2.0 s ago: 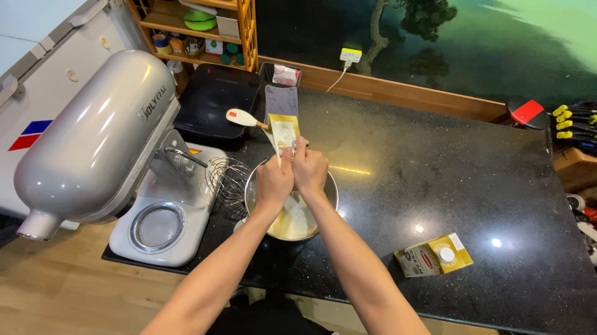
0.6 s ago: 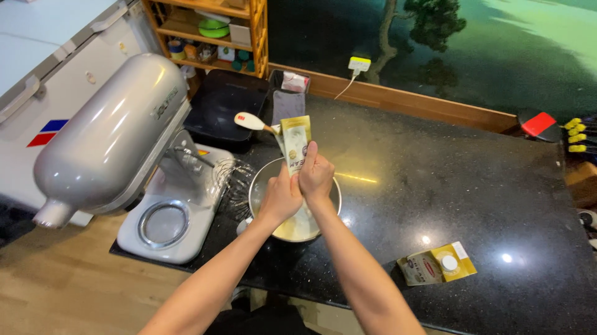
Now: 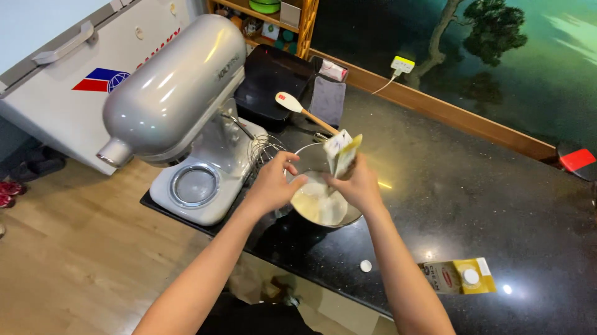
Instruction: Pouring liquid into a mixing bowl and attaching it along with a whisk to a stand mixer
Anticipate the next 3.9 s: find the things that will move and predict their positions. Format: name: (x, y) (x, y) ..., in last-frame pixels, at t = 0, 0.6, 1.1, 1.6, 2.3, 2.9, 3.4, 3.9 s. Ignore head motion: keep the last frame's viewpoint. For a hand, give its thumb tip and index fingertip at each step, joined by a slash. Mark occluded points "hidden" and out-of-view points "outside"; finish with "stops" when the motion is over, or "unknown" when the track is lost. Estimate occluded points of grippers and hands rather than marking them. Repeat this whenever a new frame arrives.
flattened yellow cream carton: (341, 158) (366, 196) (346, 186) (337, 193) (343, 88) (334, 97) (329, 176) (312, 123)
left hand: (304, 182)/(295, 160) (176, 218)/(185, 210) (41, 29)/(88, 47) outside/(197, 3) (278, 7)/(276, 17) (331, 35)/(326, 45) (337, 42)/(329, 49) (333, 28)/(327, 34)
right hand: (322, 178)/(341, 162) (376, 179)/(371, 182) (349, 175)/(368, 193) (375, 204)/(376, 211) (342, 141)/(378, 167) (332, 139)/(356, 172) (358, 228)/(337, 251) (340, 180)/(292, 196)

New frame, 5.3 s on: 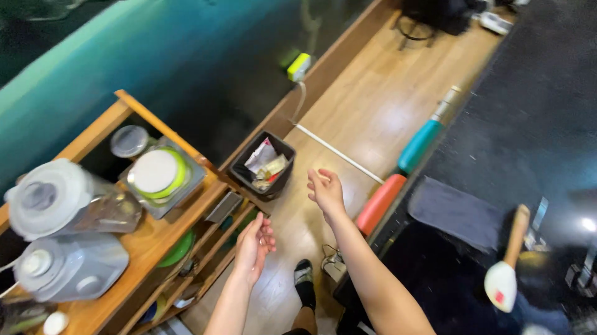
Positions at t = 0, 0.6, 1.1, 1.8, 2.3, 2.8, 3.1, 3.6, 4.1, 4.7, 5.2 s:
white screw cap: hidden hidden hidden outside outside outside outside outside (490, 122) hidden hidden
left hand: (258, 215)/(268, 223) outside outside outside outside outside outside outside outside outside outside
right hand: (311, 172)/(320, 172) outside outside outside outside outside outside outside (511, 85)/(497, 58) outside outside

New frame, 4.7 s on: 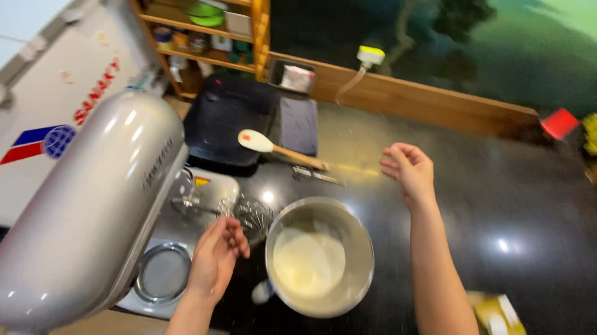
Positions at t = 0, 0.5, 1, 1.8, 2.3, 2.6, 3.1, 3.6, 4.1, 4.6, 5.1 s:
left hand: (218, 221)/(234, 227) (168, 306)/(190, 307) outside outside outside outside outside outside outside outside (177, 10)/(193, 30)
right hand: (395, 150)/(393, 149) (383, 265)/(376, 256) outside outside outside outside outside outside outside outside (100, 41)/(114, 28)

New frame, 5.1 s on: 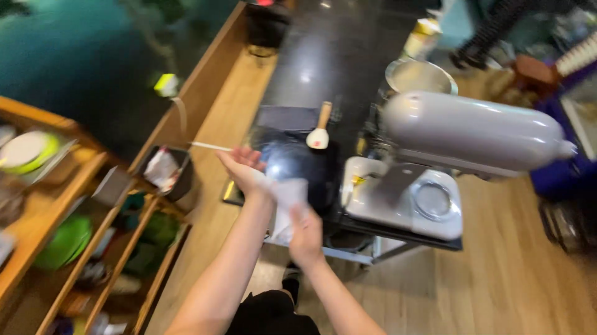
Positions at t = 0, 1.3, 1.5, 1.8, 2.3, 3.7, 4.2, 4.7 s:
yellow cream carton: (422, 39) (422, 39) (422, 39) (422, 39) (422, 39) (422, 39) (416, 34) (405, 53)
white paper tissues: (286, 205) (558, 248) (552, 211) (551, 138) (508, 79) (337, 146) (340, 154) (340, 154)
left hand: (223, 153)/(242, 148) (524, 230)/(541, 238) (510, 197)/(526, 208) (522, 135)/(534, 146) (486, 86)/(485, 101) (335, 147)/(330, 157) (440, 18)/(430, 19) (405, 46)/(407, 58)
right hand: (282, 220)/(271, 200) (546, 229)/(569, 222) (551, 211)/(571, 201) (576, 144)/(573, 137) (529, 74)/(494, 91) (431, 55)/(424, 52) (436, 38)/(411, 29) (425, 49)/(407, 32)

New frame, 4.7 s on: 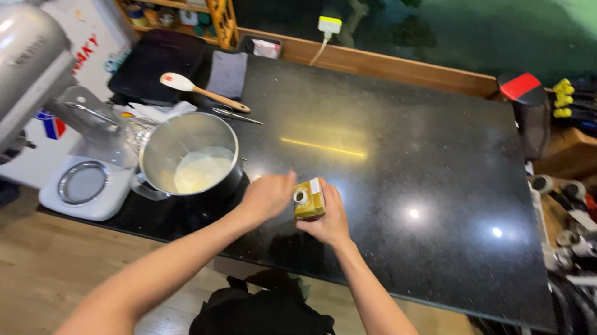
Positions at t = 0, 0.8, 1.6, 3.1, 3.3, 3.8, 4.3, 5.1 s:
yellow cream carton: (309, 200) (254, 149) (236, 132) (240, 145) (242, 152) (260, 181) (261, 203) (300, 160)
white screw cap: hidden hidden (194, 130) (194, 138) (191, 144) (198, 176) (196, 193) (293, 145)
silver stand mixer head: (28, 70) (28, 70) (28, 70) (28, 70) (28, 70) (28, 70) (28, 70) outside
left hand: (294, 180)/(285, 192) (141, 156)/(146, 157) (191, 138)/(188, 125) (197, 146)/(199, 129) (195, 154)/(197, 135) (203, 191)/(192, 182) (196, 203)/(205, 194) outside
right hand: (299, 221)/(317, 180) (228, 175)/(221, 119) (213, 162)/(211, 104) (222, 170)/(219, 113) (221, 170)/(206, 120) (248, 197)/(233, 170) (263, 217)/(237, 198) (282, 162)/(305, 147)

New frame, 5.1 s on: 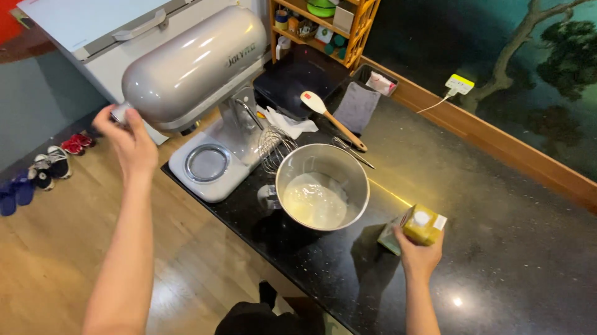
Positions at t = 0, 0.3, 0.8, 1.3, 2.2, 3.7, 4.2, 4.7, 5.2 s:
silver stand mixer head: (194, 67) (197, 57) (213, 33) (221, 35) stops
steel mixing bowl: (322, 188) (322, 188) (323, 184) (323, 187) (197, 175) (189, 135) stops
wire whisk attachment: (275, 152) (275, 152) (275, 152) (275, 152) (275, 152) (275, 152) (275, 152) (284, 191) (156, 127)
left hand: (127, 112)/(112, 109) (132, 87)/(122, 89) (161, 16)/(148, 20) (205, 98)/(167, 89) (167, 151)/(165, 162) (152, 151)/(151, 135) (147, 133)/(130, 120) (140, 142)/(132, 135) (188, 161)/(164, 103)
right hand: (397, 226)/(426, 220) (369, 246)/(396, 264) (390, 200)/(374, 191) (383, 186)/(357, 181) (267, 205)/(251, 194) (225, 156)/(236, 146) (311, 173)/(289, 173) (320, 187)/(308, 181) (177, 116)/(179, 104)

